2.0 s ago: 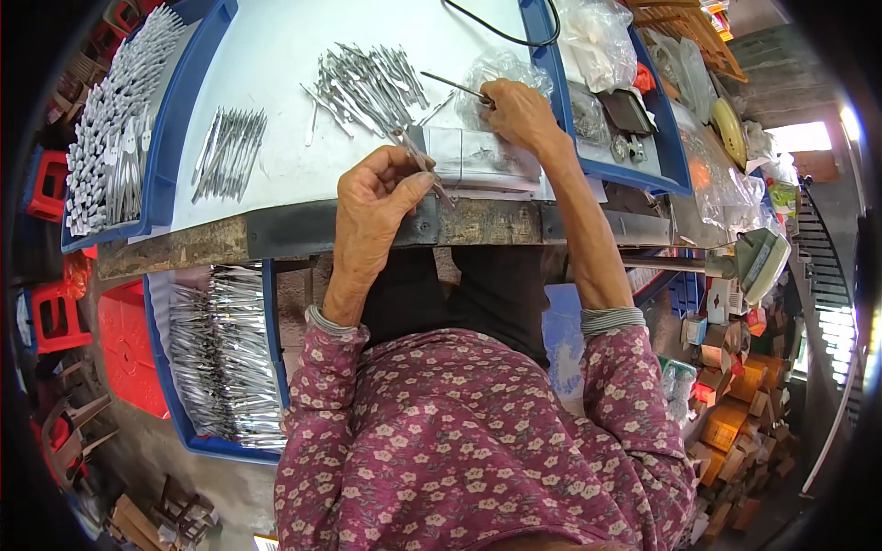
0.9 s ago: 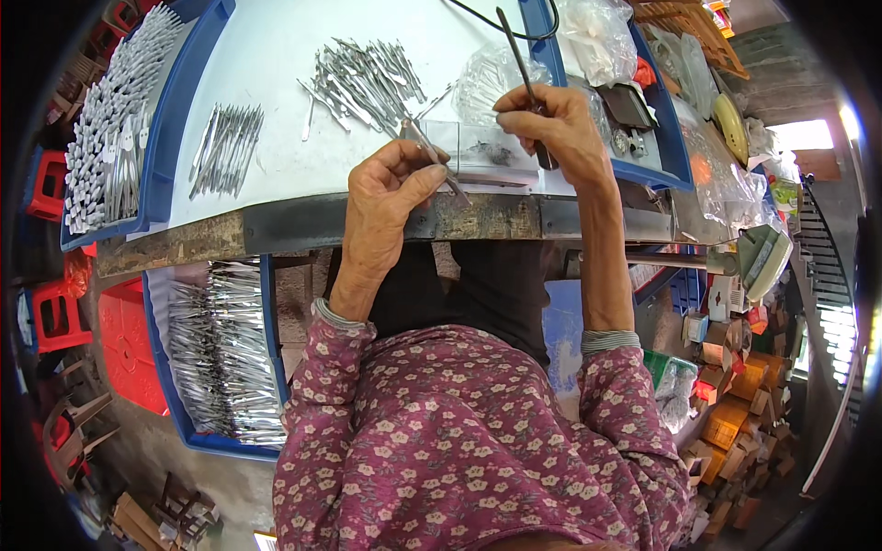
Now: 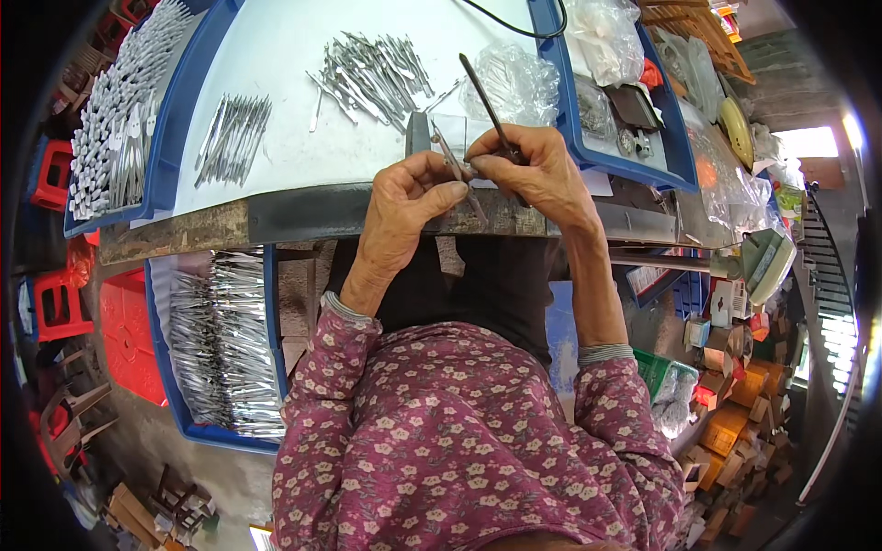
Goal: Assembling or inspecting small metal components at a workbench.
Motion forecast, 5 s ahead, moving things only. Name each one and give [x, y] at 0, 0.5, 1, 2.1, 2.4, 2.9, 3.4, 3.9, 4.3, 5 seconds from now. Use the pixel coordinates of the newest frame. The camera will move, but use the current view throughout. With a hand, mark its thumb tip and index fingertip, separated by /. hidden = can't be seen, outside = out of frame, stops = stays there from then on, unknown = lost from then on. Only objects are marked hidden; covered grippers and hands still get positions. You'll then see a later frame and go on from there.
dark-handled screwdriver-like tool: [499, 131] [506, 143] [510, 146] [498, 159] [498, 160] [498, 160] [499, 162] [499, 167] stops
small white plastic insert: [467, 165] [468, 168] [472, 172] [474, 185] stops
right hand: [482, 163]/[474, 162] [480, 172]/[474, 169] [485, 175]/[481, 170] [483, 189]/[482, 189] [482, 190]/[482, 190] [481, 190]/[481, 190] [479, 193]/[478, 190] [479, 195]/[475, 194] stops

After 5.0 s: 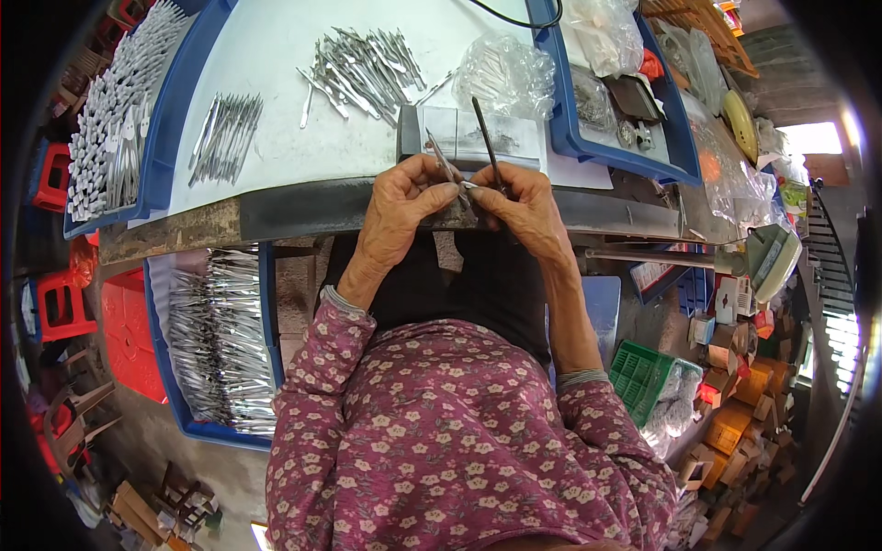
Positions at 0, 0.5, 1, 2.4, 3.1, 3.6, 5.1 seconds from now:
dark-handled screwdriver-like tool: [493, 163] [486, 167] [491, 165] [491, 166] [512, 182] [515, 169] [485, 175]
slim metal tweezers: [451, 176] [451, 178] [448, 177] [449, 176] [469, 184] [473, 219] [462, 162]
small white plastic insert: [469, 185] [468, 191] [469, 190] [467, 187] [475, 203] [487, 193] hidden
left hand: [451, 188]/[454, 179] [450, 189]/[452, 180] [450, 188]/[451, 181] [449, 185]/[453, 176] [465, 182]/[481, 179] [465, 229]/[475, 213] [464, 133]/[471, 137]
right hand: [475, 192]/[472, 192] [470, 196]/[473, 195] [475, 196]/[475, 195] [472, 197]/[471, 196] [474, 217]/[484, 202] [479, 214]/[492, 192] [473, 198]/[482, 169]

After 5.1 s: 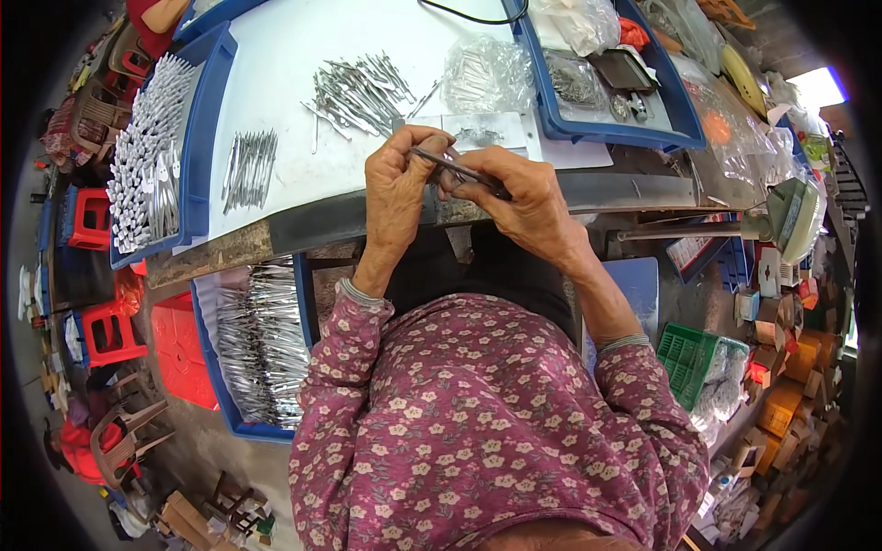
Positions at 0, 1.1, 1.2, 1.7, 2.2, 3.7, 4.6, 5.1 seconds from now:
dark-handled screwdriver-like tool: [466, 171] [499, 123] [498, 124] [515, 128] [518, 140] [539, 120] [483, 172] [487, 177]
slim metal tweezers: [444, 163] [443, 142] [447, 141] [469, 143] [467, 160] [462, 142] [443, 141] [446, 145]
left hand: [438, 137]/[450, 139] [423, 125]/[435, 124] [431, 125]/[442, 123] [453, 130]/[461, 126] [454, 142]/[456, 143] [437, 142]/[444, 134] stops
right hand: [460, 192]/[461, 166] [486, 169]/[475, 141] [486, 164]/[479, 144] [492, 154]/[490, 143] [488, 163]/[486, 153] [509, 149]/[501, 132] [495, 157]/[474, 139] [499, 163]/[476, 147]

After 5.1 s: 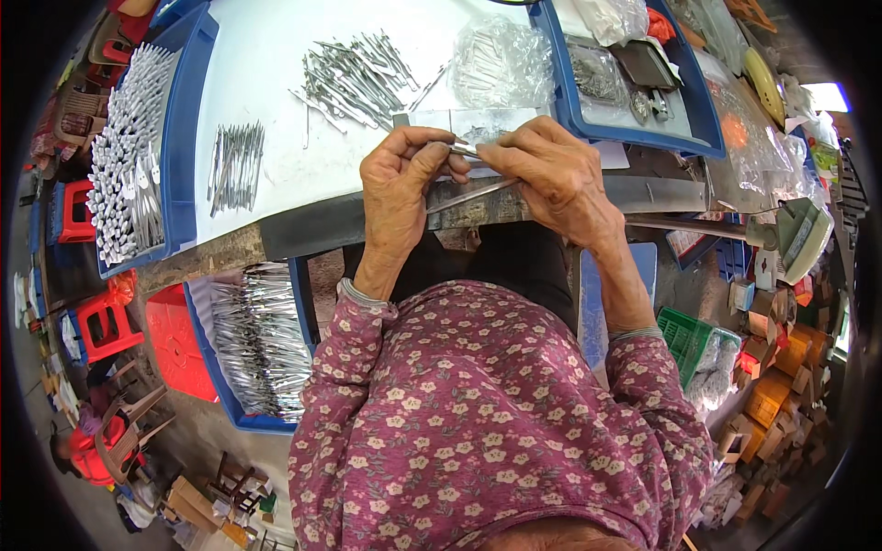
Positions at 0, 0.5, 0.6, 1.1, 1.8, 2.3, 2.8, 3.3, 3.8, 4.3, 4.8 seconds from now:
dark-handled screwdriver-like tool: [502, 185] [507, 145] [507, 136] [512, 96] [619, 91] [590, 127] [578, 123] [569, 121] stops
slim metal tweezers: [458, 147] [462, 135] [463, 137] [462, 139] [468, 140] [470, 137] [408, 112] [216, 161] [219, 155] hidden hidden
left hand: [440, 143]/[449, 137] [447, 141]/[449, 135] [446, 146]/[446, 136] [450, 147]/[446, 137] [450, 150]/[447, 144] [458, 146]/[456, 132] [394, 134]/[388, 130] [235, 175]/[233, 174] [226, 174]/[225, 170] [221, 170]/[220, 169] [217, 159]/[213, 154]
right hand: [515, 168]/[492, 152] [520, 146]/[496, 132] [518, 140]/[495, 126] [479, 122]/[480, 102] [554, 86]/[568, 75] [547, 120]/[555, 119] [542, 120]/[549, 114] [537, 117]/[539, 112] [531, 123]/[539, 111] stops

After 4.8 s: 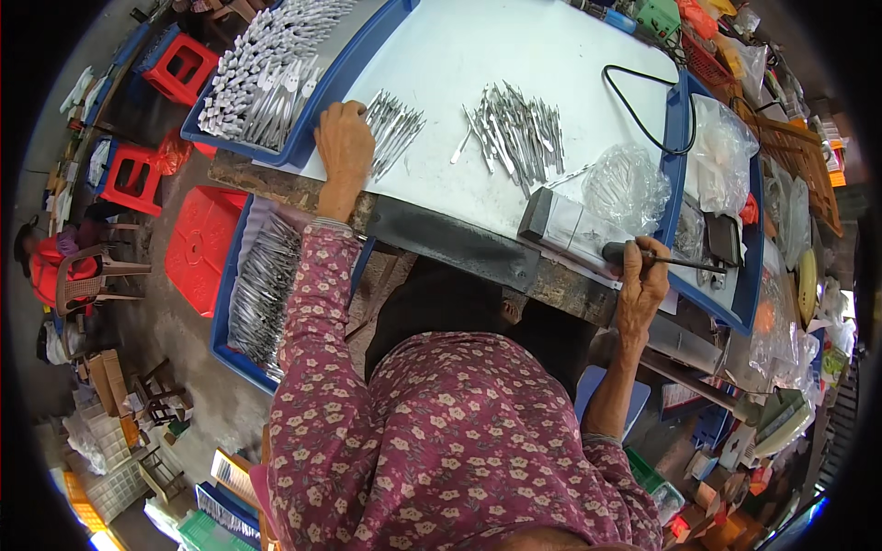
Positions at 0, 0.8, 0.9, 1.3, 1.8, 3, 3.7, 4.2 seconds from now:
bunch of metal tweezers: [391, 132] [383, 124] [381, 125] [379, 125] [384, 124] [362, 112] [325, 144] [262, 192]
left hand: [362, 115]/[359, 108] [399, 135]/[394, 95] [395, 134]/[395, 94] [396, 133]/[393, 89] [395, 125]/[385, 101] [379, 114]/[353, 80] [374, 121]/[353, 114] [311, 142]/[296, 144]

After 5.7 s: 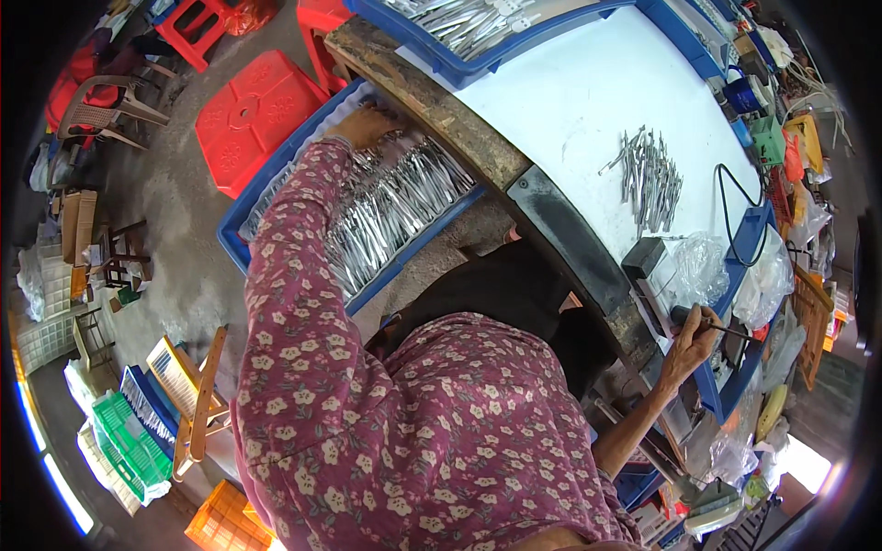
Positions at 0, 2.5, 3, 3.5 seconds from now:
dark-handled screwdriver-like tool: [706, 324] [499, 356] [537, 392] [555, 389]
left hand: [379, 139]/[406, 126] [602, 169]/[623, 160] [599, 155]/[622, 137] [603, 155]/[632, 144]
right hand: [697, 309]/[699, 308] [539, 396]/[533, 394] [548, 401]/[538, 378] [547, 394]/[539, 370]

